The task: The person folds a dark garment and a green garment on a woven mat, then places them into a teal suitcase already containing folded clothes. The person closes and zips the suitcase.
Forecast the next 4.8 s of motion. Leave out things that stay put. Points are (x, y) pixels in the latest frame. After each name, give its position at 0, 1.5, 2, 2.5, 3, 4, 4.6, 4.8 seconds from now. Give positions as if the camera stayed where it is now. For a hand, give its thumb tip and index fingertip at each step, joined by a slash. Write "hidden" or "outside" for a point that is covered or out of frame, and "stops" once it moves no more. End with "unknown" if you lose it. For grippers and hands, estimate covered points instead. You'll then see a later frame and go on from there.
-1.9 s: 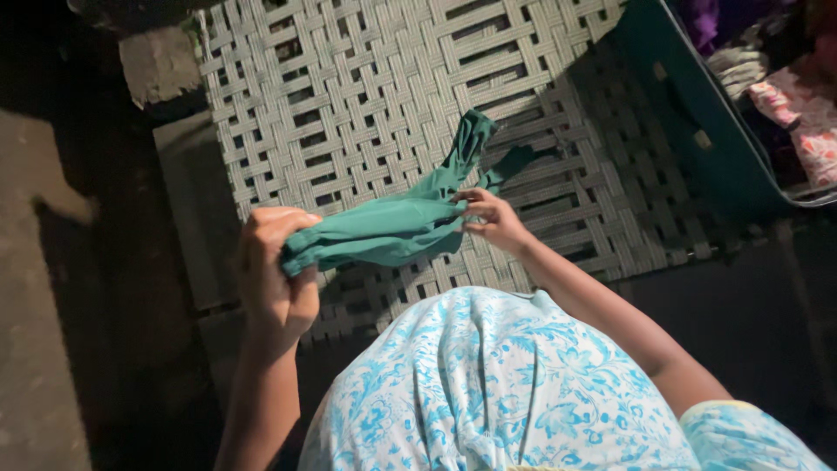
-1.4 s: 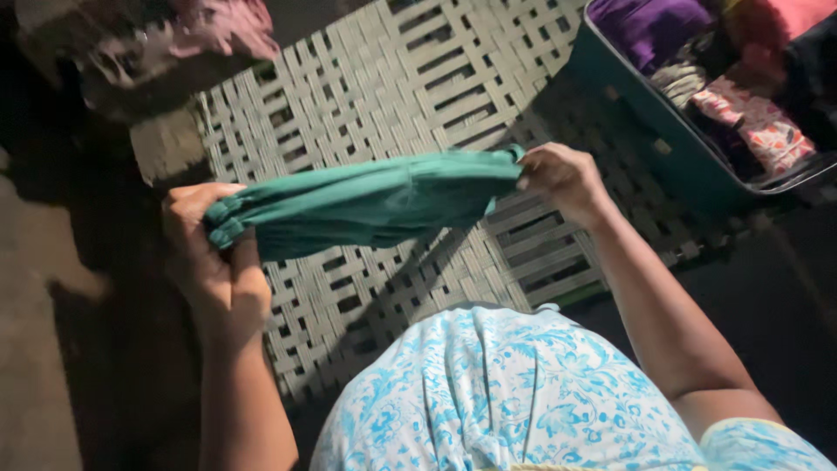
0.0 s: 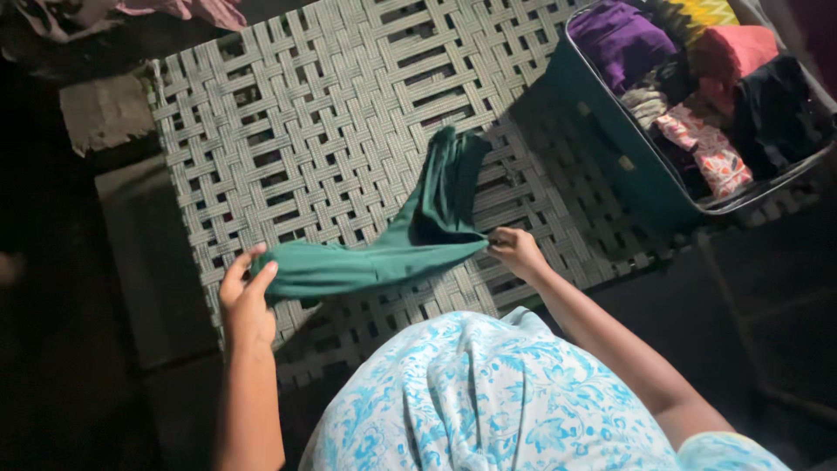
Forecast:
dark green garment: (392, 249) (383, 227) (396, 222) (382, 207) (380, 214) (430, 240) (434, 226) (431, 237)
left hand: (275, 265)/(261, 249) (306, 322)/(288, 300) (326, 330)/(318, 313) (319, 312)/(297, 302) (307, 313)/(289, 300) (333, 288)/(321, 266) (412, 274)/(389, 236) (397, 301)/(376, 272)
right hand: (489, 247)/(491, 238) (499, 268)/(501, 266) (494, 197)/(497, 194) (470, 129)/(477, 116) (476, 136)/(479, 126) (550, 211)/(553, 198) (418, 266)/(418, 256) (444, 260)/(444, 250)

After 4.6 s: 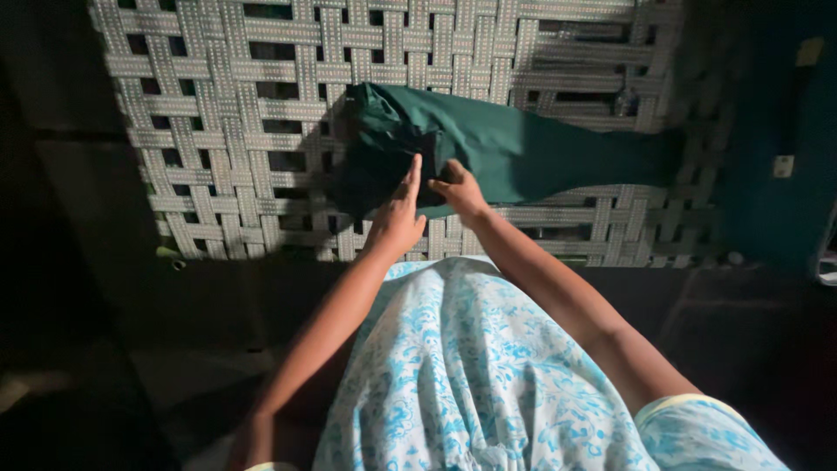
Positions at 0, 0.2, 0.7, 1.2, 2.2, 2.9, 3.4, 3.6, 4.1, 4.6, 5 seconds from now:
dark green garment: (477, 150) (461, 147) (472, 145) (481, 158) (505, 156) (473, 160) (457, 168) (456, 169) (459, 183) (475, 180) (479, 176)
left hand: (422, 218)/(414, 153) (384, 222)/(370, 172) (358, 198)/(334, 174) (375, 198)/(349, 175) (438, 195)/(418, 177) (262, 154)/(237, 126) (366, 212)/(353, 215) (352, 198)/(346, 200) (315, 194)/(282, 188) (300, 196)/(283, 193) (307, 192)/(295, 190)
right hand: (428, 183)/(433, 164) (459, 178)/(465, 163) (412, 164)/(398, 117) (433, 197)/(425, 161) (457, 183)/(467, 168) (479, 238)/(481, 208) (484, 224)/(482, 210) (485, 221)/(486, 214) (518, 196)/(519, 187) (596, 211)/(603, 195) (528, 219)/(531, 200)

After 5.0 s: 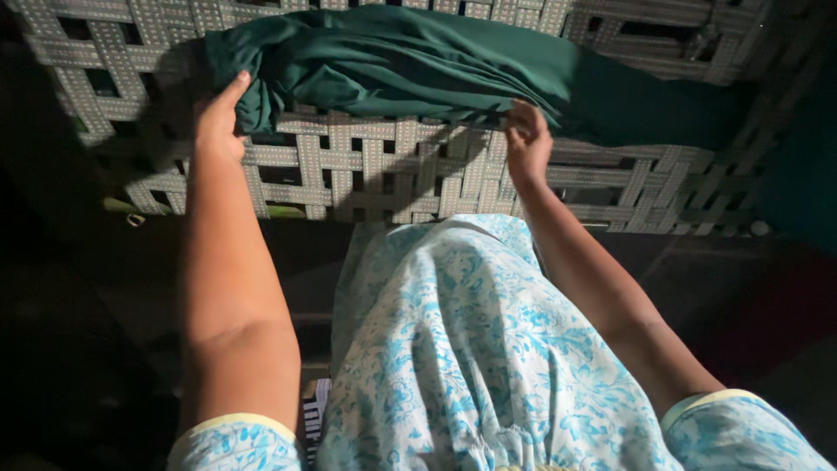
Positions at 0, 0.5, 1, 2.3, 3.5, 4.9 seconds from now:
dark green garment: (458, 72) (525, 72) (517, 64) (532, 62) (444, 92) (376, 104)
left hand: (247, 80)/(234, 80) (439, 126)/(412, 91) (394, 75)/(339, 40) (464, 75)/(424, 60) (358, 116)/(326, 92) (342, 114)/(341, 89)
right hand: (509, 129)/(514, 105) (469, 140)/(467, 100) (519, 108)/(531, 75) (611, 94)/(644, 94) (556, 105)/(564, 97) (394, 128)/(390, 77)

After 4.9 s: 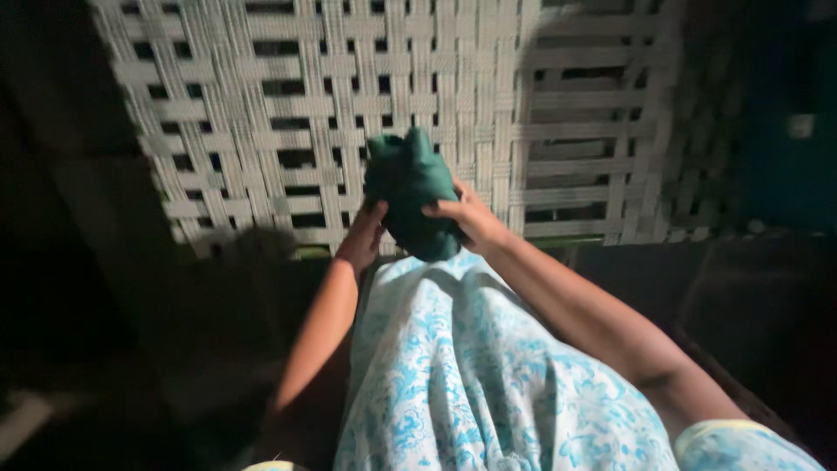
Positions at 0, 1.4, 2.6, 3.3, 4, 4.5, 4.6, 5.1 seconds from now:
dark green garment: (413, 194) outside outside stops
left hand: (387, 204)/(386, 186) outside outside outside outside outside outside outside
right hand: (428, 210)/(423, 173) outside outside outside outside outside outside outside

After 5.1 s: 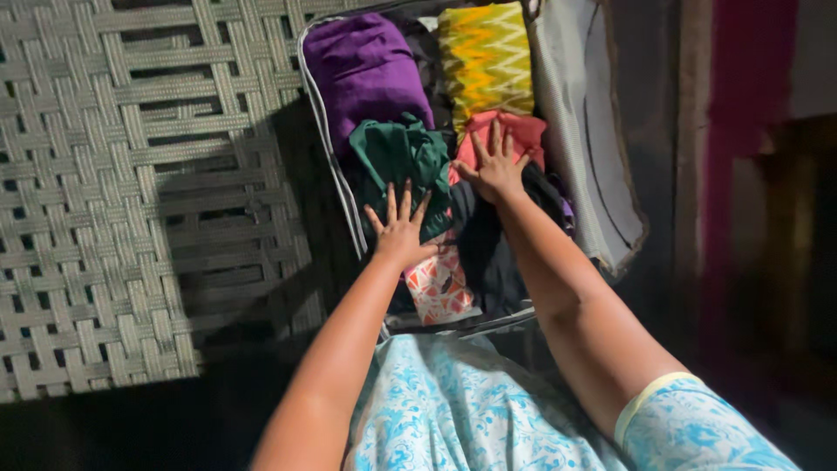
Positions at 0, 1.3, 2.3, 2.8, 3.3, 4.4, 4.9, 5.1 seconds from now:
teal suitcase: (438, 164) (438, 164) (438, 164) (451, 143) (459, 164) (418, 168) (427, 144) (433, 138)
left hand: (439, 252)/(430, 190) (389, 317)/(383, 292) (414, 262)/(413, 233) (420, 259)/(420, 230) (387, 258)/(385, 229) (362, 239)/(356, 231) (389, 262)/(380, 256) (380, 260)/(374, 250)
right hand: (454, 167)/(474, 129) (491, 316)/(498, 284) (568, 229)/(563, 229) (645, 221)/(618, 215) (626, 242)/(631, 239) (498, 296)/(506, 250) (480, 281)/(496, 247) (495, 281)/(506, 257)

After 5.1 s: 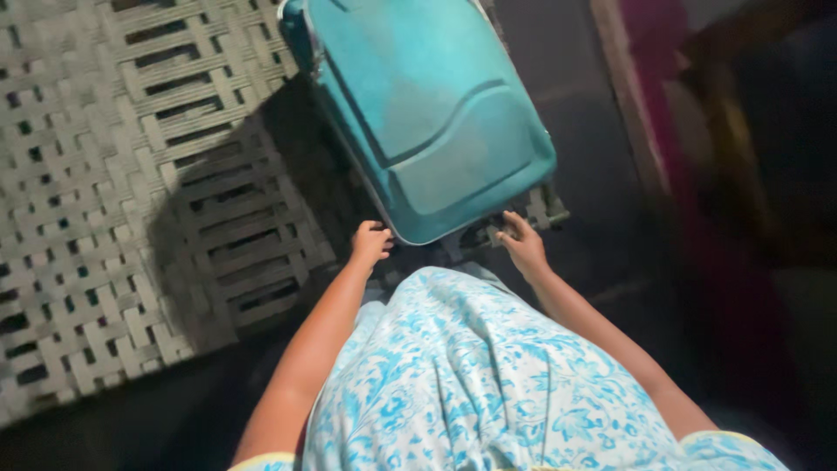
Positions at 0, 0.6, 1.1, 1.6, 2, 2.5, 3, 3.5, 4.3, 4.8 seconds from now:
teal suitcase: (425, 107) (437, 101) (445, 101) (444, 109) (433, 111) (429, 114) (433, 112) (431, 111) (420, 123) (428, 126)
left hand: (389, 230)/(382, 224) (411, 226)/(391, 219) (401, 230)/(392, 235) (398, 238)/(389, 239) (373, 240)/(372, 241) (368, 240)/(368, 241) (369, 239)/(369, 240) (368, 238)/(369, 239) (365, 242)/(364, 243) (379, 240)/(374, 238)
right hand: (497, 233)/(505, 210) (506, 211)/(522, 196) (556, 194)/(558, 192) (570, 174)/(559, 149) (559, 169)/(554, 153) (557, 163)/(559, 155) (574, 164)/(574, 155) (581, 173)/(578, 166) (556, 215)/(559, 205) (542, 223)/(547, 213)

